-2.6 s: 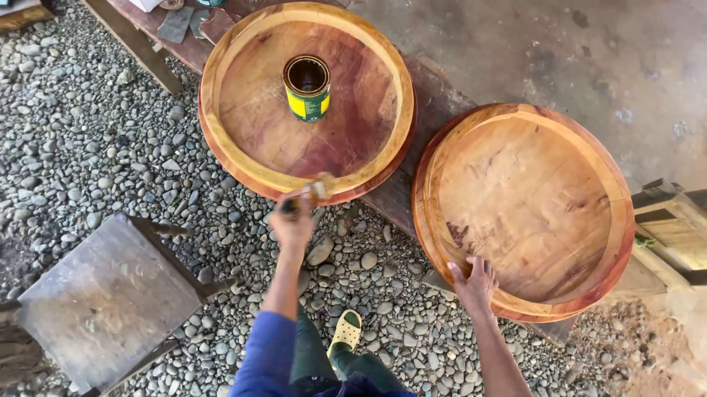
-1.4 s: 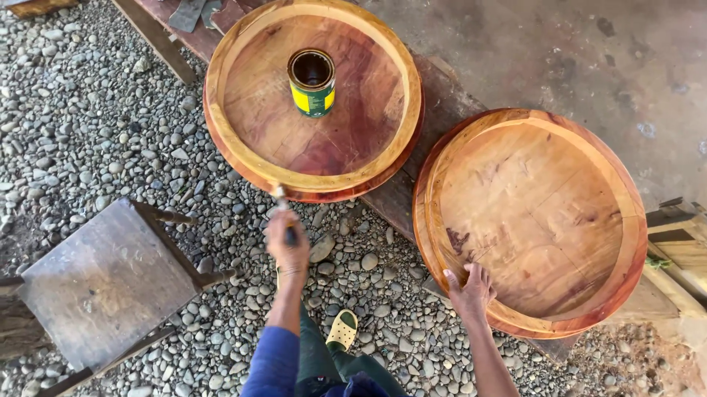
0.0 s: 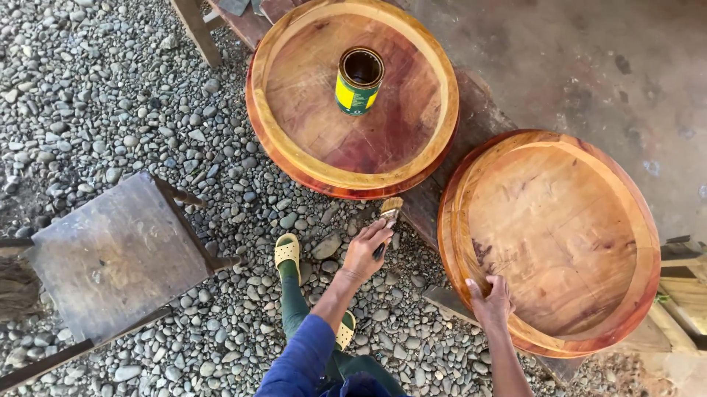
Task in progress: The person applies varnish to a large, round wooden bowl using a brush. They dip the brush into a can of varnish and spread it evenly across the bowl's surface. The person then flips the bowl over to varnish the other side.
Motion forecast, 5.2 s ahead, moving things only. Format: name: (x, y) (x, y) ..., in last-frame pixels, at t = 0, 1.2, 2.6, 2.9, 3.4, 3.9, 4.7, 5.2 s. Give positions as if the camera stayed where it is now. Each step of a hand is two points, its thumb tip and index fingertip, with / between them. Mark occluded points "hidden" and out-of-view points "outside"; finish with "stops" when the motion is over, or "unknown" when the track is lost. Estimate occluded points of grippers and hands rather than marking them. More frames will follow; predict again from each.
paintbrush: (386, 225) (339, 212) (396, 209) (418, 201) (408, 205) (377, 212) (437, 184) (355, 210)
left hand: (385, 239)/(388, 228) (345, 218)/(342, 211) (411, 243)/(414, 218) (422, 231)/(427, 210) (417, 231)/(419, 210) (380, 220)/(384, 214) (441, 205)/(443, 191) (357, 226)/(363, 216)

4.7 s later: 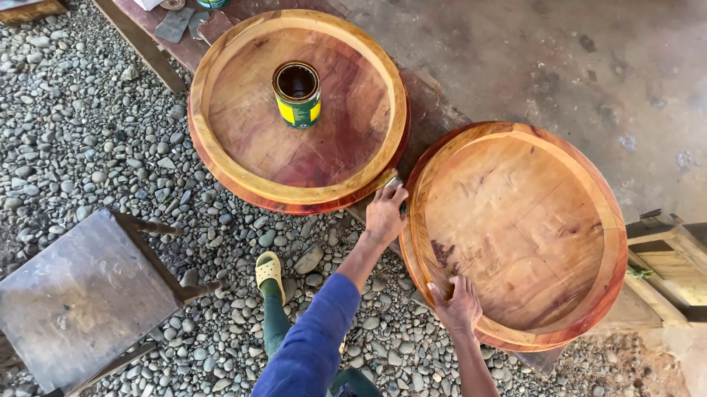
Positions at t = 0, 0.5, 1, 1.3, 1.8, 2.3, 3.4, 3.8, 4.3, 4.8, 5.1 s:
paintbrush: (393, 189) (306, 227) (334, 213) (354, 207) (221, 212) (347, 213) (260, 184) (344, 202) (232, 201) (156, 138) (167, 94)
left hand: (399, 209)/(399, 195) (310, 242)/(314, 232) (348, 226)/(348, 217) (357, 222)/(361, 212) (233, 225)/(222, 208) (351, 228)/(347, 206) (269, 182)/(272, 185) (355, 223)/(350, 199) (237, 208)/(236, 196) (159, 137)/(157, 132) (167, 93)/(166, 90)

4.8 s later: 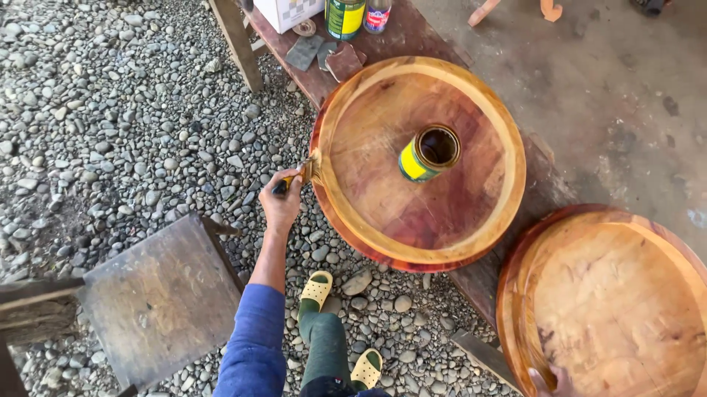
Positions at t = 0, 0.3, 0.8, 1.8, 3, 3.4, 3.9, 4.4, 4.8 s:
paintbrush: (295, 178) (301, 122) (324, 150) (347, 190) (344, 179) (361, 80) (416, 59) (465, 65) (538, 147)
left hand: (298, 177)/(296, 171) (302, 124)/(301, 120) (316, 184)/(330, 161) (336, 236)/(352, 197) (339, 179)/(339, 174) (359, 82)/(361, 75) (418, 64)/(417, 63) (457, 72)/(462, 72) (524, 170)/(542, 169)
right hand: (531, 364)/(547, 363) (520, 362)/(558, 350) (517, 351)/(561, 343) (507, 351)/(560, 350) (506, 350)/(559, 346) (505, 350)/(556, 350) (500, 353)/(552, 359) (499, 354)/(552, 360) (499, 358)/(557, 364)

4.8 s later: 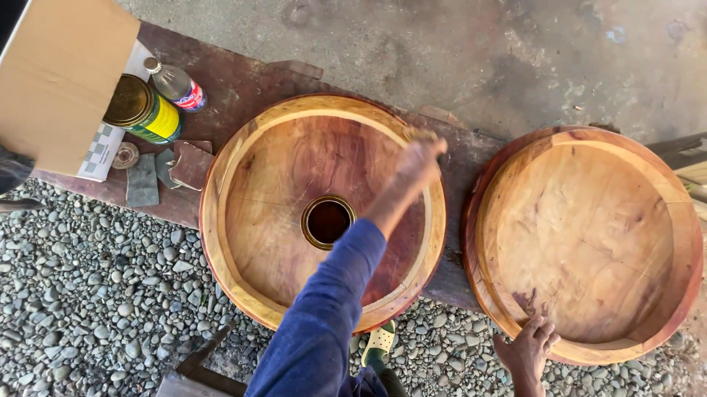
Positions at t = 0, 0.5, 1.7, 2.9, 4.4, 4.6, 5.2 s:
round reddish wooden bowl: (323, 213) (323, 213) (323, 213) (324, 215) (364, 239) (363, 217) (312, 108)
paintbrush: (423, 143) (470, 273) (329, 224) (612, 307) stops
open green and yellow varnish can: (328, 222) (328, 222) (336, 213) (592, 283) stops
left hand: (426, 162)/(442, 151) (460, 295)/(476, 278) (255, 299)/(237, 285) (375, 328)/(355, 307) (427, 247)/(369, 292) (465, 122)/(405, 168) outside/(7, 160)
right hand: (495, 337)/(545, 316) (490, 338)/(538, 316) (327, 243)/(355, 179) unknown

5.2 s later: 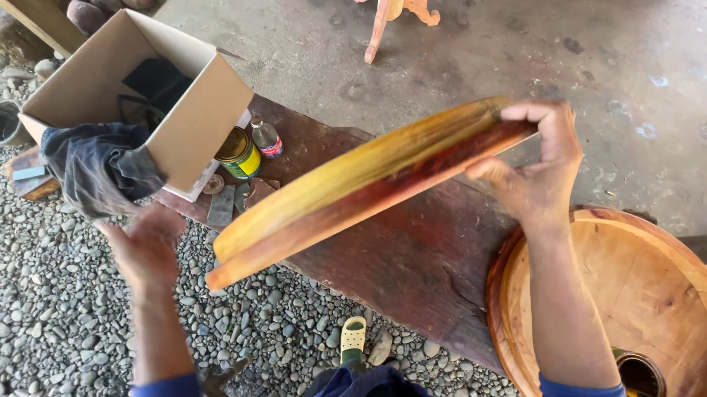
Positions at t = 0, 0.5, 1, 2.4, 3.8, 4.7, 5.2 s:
round reddish wooden bowl: (370, 190) (345, 123) (389, 133) (407, 182) (390, 227) (384, 228) (369, 222)
left hand: (106, 225)/(170, 208) (233, 227)/(256, 220) (239, 186)/(252, 178) (272, 143)/(282, 161) (303, 171)/(293, 187) (305, 177)/(292, 171) (340, 282)/(334, 260)
right hand: (465, 176)/(513, 122) (423, 76)/(468, 61) (535, 132)/(549, 132) (539, 233)/(537, 246) (488, 250)/(491, 269) (481, 259)/(492, 276) (544, 362)/(574, 392)

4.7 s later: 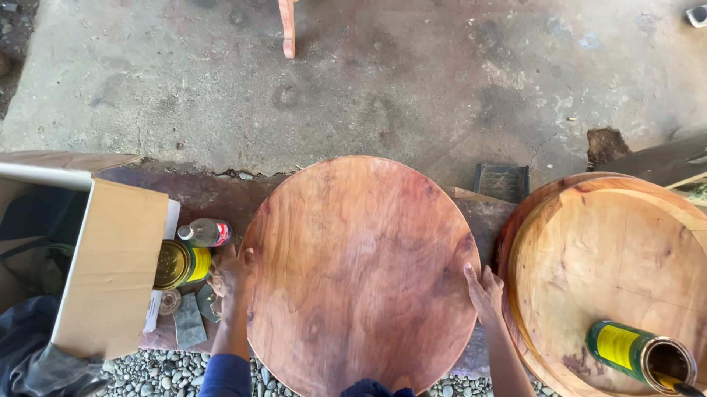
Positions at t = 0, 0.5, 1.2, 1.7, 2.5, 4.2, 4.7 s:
round reddish wooden bowl: (360, 278) (342, 275) stops
paintbrush: (678, 386) (678, 386) (678, 386) (686, 395) outside hidden hidden
open green and yellow varnish can: (638, 356) (638, 356) (638, 356) (638, 357) (488, 373) hidden hidden
left hand: (252, 249)/(236, 245) (335, 369)/(320, 348) (361, 296)/(352, 268) (430, 226)/(419, 192) (346, 393)/(338, 358) (359, 155)/(344, 132) (315, 176)/(300, 156)
right hand: (466, 266)/(481, 274) (554, 356)/(588, 375) (605, 349)/(687, 388) (619, 356)/(706, 382) (473, 384)/(548, 387) unknown

